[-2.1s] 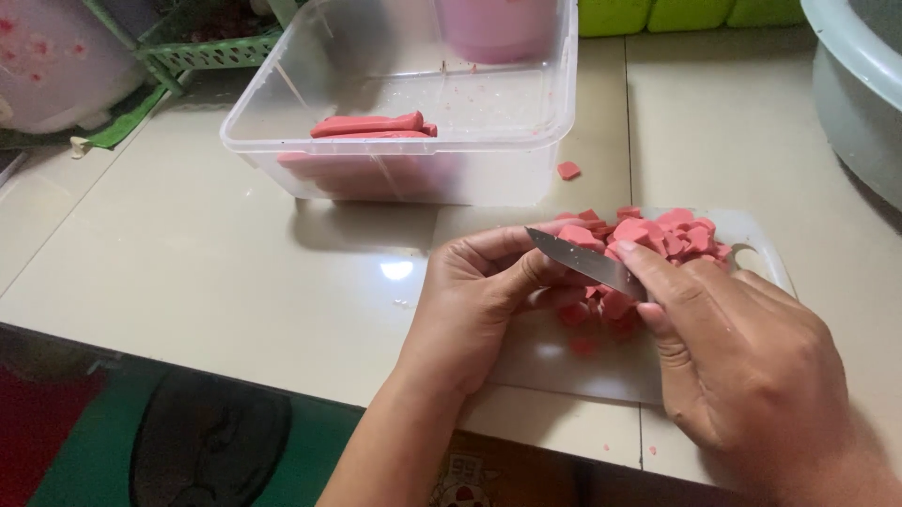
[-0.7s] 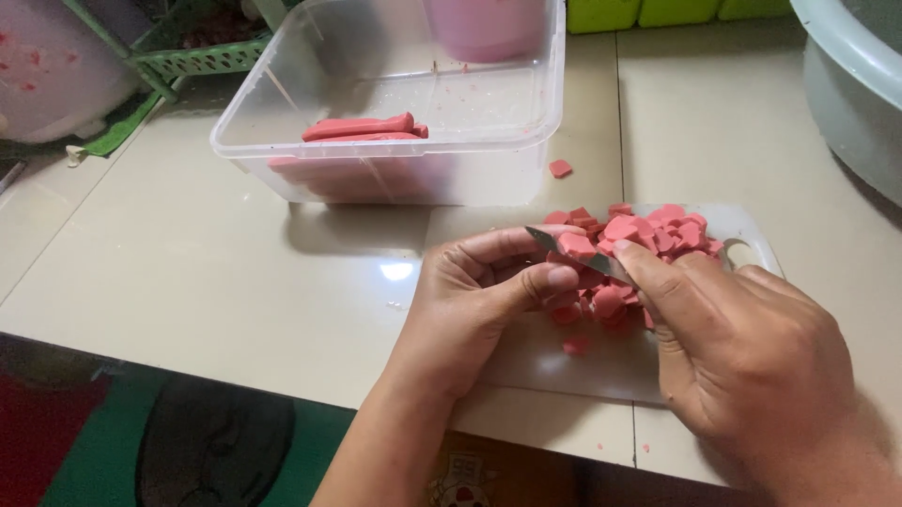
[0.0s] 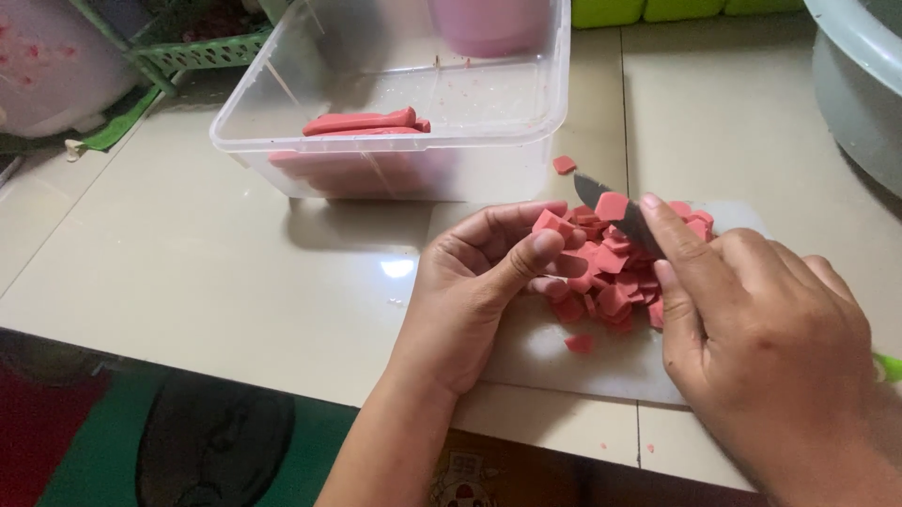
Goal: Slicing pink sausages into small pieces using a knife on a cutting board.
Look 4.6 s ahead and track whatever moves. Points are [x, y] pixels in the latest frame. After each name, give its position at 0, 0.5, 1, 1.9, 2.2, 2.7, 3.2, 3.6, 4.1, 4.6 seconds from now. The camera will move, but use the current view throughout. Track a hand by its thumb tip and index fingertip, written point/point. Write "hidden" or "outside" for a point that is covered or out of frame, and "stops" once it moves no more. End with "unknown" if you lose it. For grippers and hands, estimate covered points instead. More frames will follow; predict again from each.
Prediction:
knife with green handle: [643, 231] [696, 249] [629, 266] [611, 269] [609, 266] [620, 256] [687, 241] [678, 243] [708, 232] [640, 276]
short pink sausage piece: [552, 228] [541, 220] [555, 246] [565, 237] [565, 239] [570, 247] [585, 260] [591, 259] [573, 248] [558, 239]
left hand: [553, 236]/[558, 221] [544, 227]/[555, 195] [559, 252]/[543, 245] [563, 250]/[574, 218] [558, 251]/[569, 218] [573, 259]/[586, 225] [602, 282]/[572, 172] [604, 277]/[594, 195] [589, 266]/[578, 216] [569, 260]/[558, 226]
right hand: [677, 270]/[651, 206] [688, 300]/[634, 209] [668, 286]/[634, 241] [655, 290]/[625, 258] [668, 292]/[631, 255] [651, 278]/[642, 244] [679, 248]/[700, 214] [670, 251]/[682, 212] [693, 240]/[725, 206] [680, 293]/[664, 269]

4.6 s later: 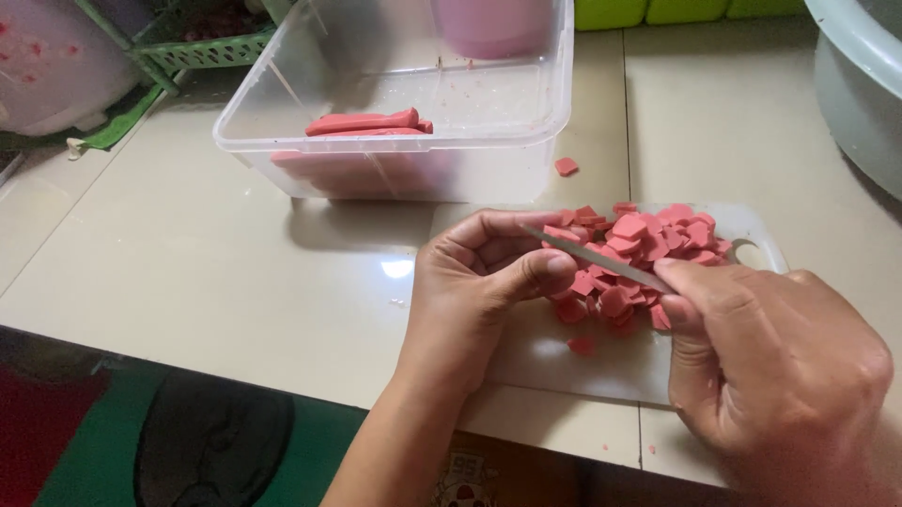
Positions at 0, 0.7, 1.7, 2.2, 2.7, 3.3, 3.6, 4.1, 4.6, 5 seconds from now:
knife with green handle: [643, 277] [629, 273] [628, 270] [633, 257] [621, 258] [661, 236] [663, 236] [665, 236] [617, 276] [619, 275]
short pink sausage piece: [561, 239] [561, 237] [564, 236] [571, 227] [562, 233] [550, 226] [553, 257] hidden hidden hidden
left hand: [572, 260]/[561, 227] [558, 246]/[554, 243] [555, 247]/[564, 219] [564, 248]/[580, 216] [578, 261]/[520, 152] [558, 234]/[557, 199] [590, 267]/[553, 191] [583, 262]/[568, 216] [407, 114]/[414, 86] [378, 122]/[362, 94]
right hand: [682, 294]/[666, 270] [663, 289]/[650, 265] [669, 287]/[647, 262] [650, 275]/[657, 249] [657, 270]/[638, 234] [666, 249]/[679, 198] [670, 248]/[681, 203] [673, 254]/[676, 204] [623, 301]/[624, 234] [628, 295]/[631, 234]

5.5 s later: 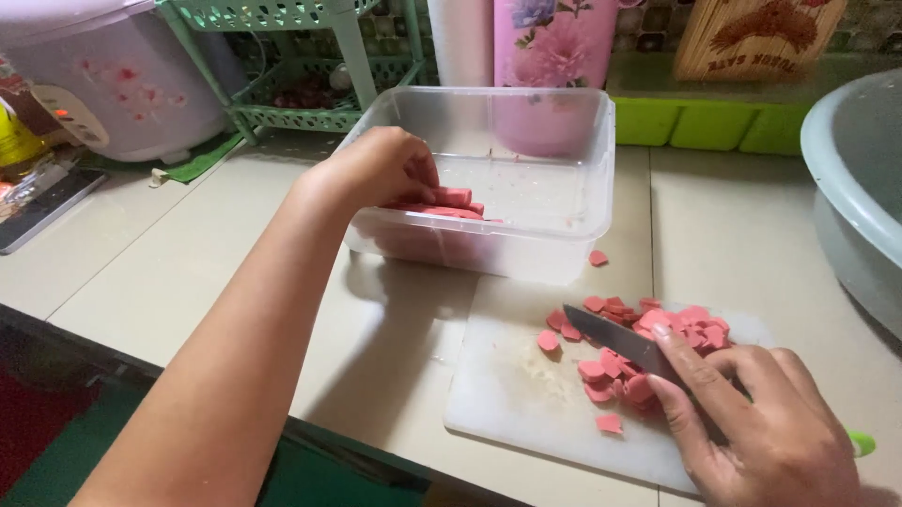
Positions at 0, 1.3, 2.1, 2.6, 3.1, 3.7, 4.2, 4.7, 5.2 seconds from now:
knife with green handle: [654, 359] [691, 342] [683, 347] [680, 344] [719, 357] [727, 353] [752, 351] [711, 326] [624, 311]
long pink sausage: [426, 197] [600, 359] [594, 363] [596, 372] [585, 369] [582, 328] [598, 325] [575, 305] [500, 321]
left hand: [425, 198]/[430, 195] [633, 300]/[654, 302] [634, 309]/[660, 311] [640, 318]/[665, 312] [622, 294]/[640, 312] [651, 303]/[617, 288] [625, 337]/[589, 347] [640, 276]/[601, 320] [537, 257]/[531, 287]
right hand: [658, 374]/[668, 328] [720, 372]/[713, 351] [713, 374]/[701, 354] [708, 377]/[698, 351] [698, 356]/[730, 336] [711, 351]/[741, 332] [722, 347]/[767, 332] [695, 339]/[713, 303] [649, 222]/[634, 207]

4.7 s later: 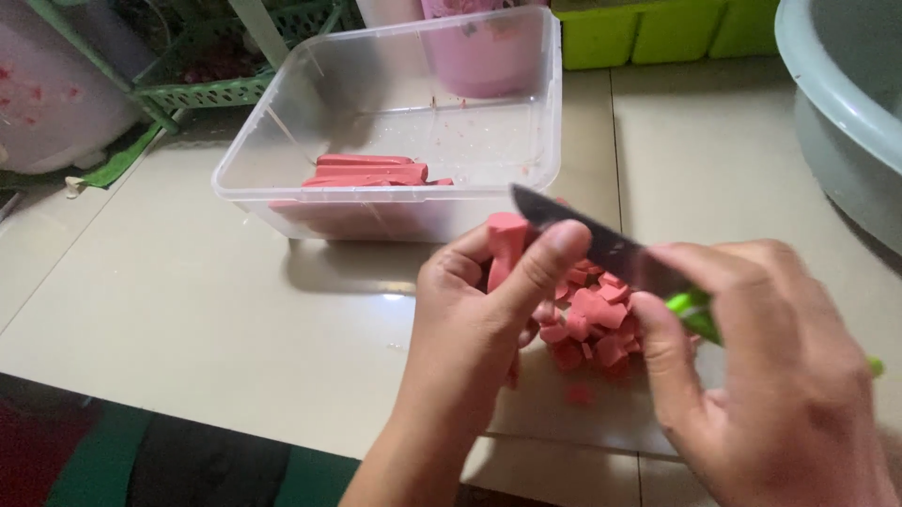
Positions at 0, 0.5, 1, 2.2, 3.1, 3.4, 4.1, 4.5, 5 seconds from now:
knife with green handle: [662, 282] [571, 272] [562, 299] [553, 308] [659, 300] [674, 318] [645, 315] [635, 310] [638, 304]
long pink sausage: [505, 279] [437, 303] [443, 306] [430, 317] [526, 321] [541, 322] [534, 338] [545, 348] [547, 350]
left hand: [575, 234]/[536, 292] [468, 223]/[467, 259] [481, 233]/[479, 256] [461, 243]/[452, 269] [585, 244]/[579, 282] [559, 258]/[575, 224] [574, 275]/[595, 262] [583, 277]/[609, 274] [582, 278]/[609, 272]
right hand: [648, 296]/[665, 252] [602, 160]/[587, 144] [552, 202]/[547, 192] [638, 297]/[642, 301] [668, 335]/[627, 250] [708, 311]/[650, 253] [661, 335]/[626, 271] [640, 326]/[600, 260] [640, 311]/[593, 264]

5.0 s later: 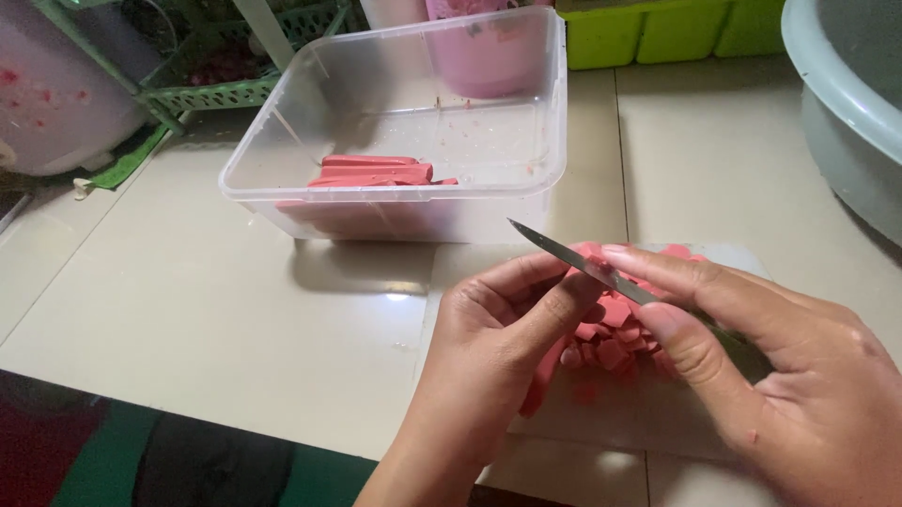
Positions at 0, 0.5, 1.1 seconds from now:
knife with green handle: [645, 299] [650, 302] [661, 286]
long pink sausage: [554, 345] [558, 342] [535, 341]
left hand: [590, 273]/[617, 267] [587, 284]/[607, 288] [562, 274]/[586, 265]
right hand: [648, 305]/[601, 259] [650, 321]/[629, 223] [672, 296]/[629, 240]

